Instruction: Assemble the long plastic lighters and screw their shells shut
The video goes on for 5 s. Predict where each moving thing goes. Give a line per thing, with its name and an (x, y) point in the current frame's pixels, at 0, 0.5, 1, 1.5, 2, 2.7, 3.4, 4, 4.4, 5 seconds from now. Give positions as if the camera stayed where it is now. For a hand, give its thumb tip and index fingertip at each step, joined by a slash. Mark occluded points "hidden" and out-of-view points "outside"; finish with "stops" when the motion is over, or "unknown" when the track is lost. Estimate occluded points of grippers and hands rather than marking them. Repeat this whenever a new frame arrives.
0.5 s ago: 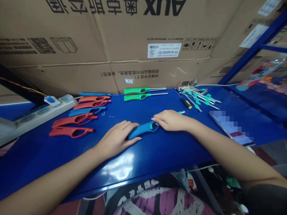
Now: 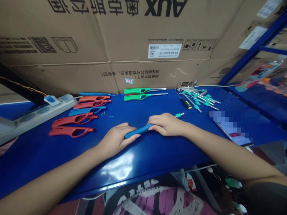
blue plastic lighter shell: (139, 131) (139, 128) (134, 120) (134, 129) (135, 128) (138, 126) (142, 129) (147, 130) (151, 131) (151, 131)
metal nozzle tube with teal connector: (175, 116) (180, 116) (160, 110) (160, 122) (158, 119) (160, 126) stops
black and yellow screwdriver: (186, 103) (186, 103) (186, 103) (186, 103) (186, 103) (181, 98) (130, 114) (127, 107) (150, 104) (145, 111)
tiny screw: hidden hidden hidden hidden hidden hidden hidden hidden (140, 119) (134, 129)
left hand: (139, 136)/(138, 135) (138, 135)/(137, 129) (132, 126)/(133, 122) (136, 133)/(137, 130) (137, 132)/(138, 128) (134, 133)/(136, 122) (136, 135)/(141, 126) (138, 139)/(143, 129) (142, 140)/(145, 128) (137, 131)/(138, 129)
right hand: (149, 128)/(149, 130) (154, 127)/(151, 127) (163, 111)/(162, 107) (151, 124)/(150, 125) (151, 124)/(151, 124) (181, 103)/(185, 102) (137, 114)/(134, 112) (138, 106)/(138, 102) (158, 90)/(159, 96) (153, 97)/(154, 101)

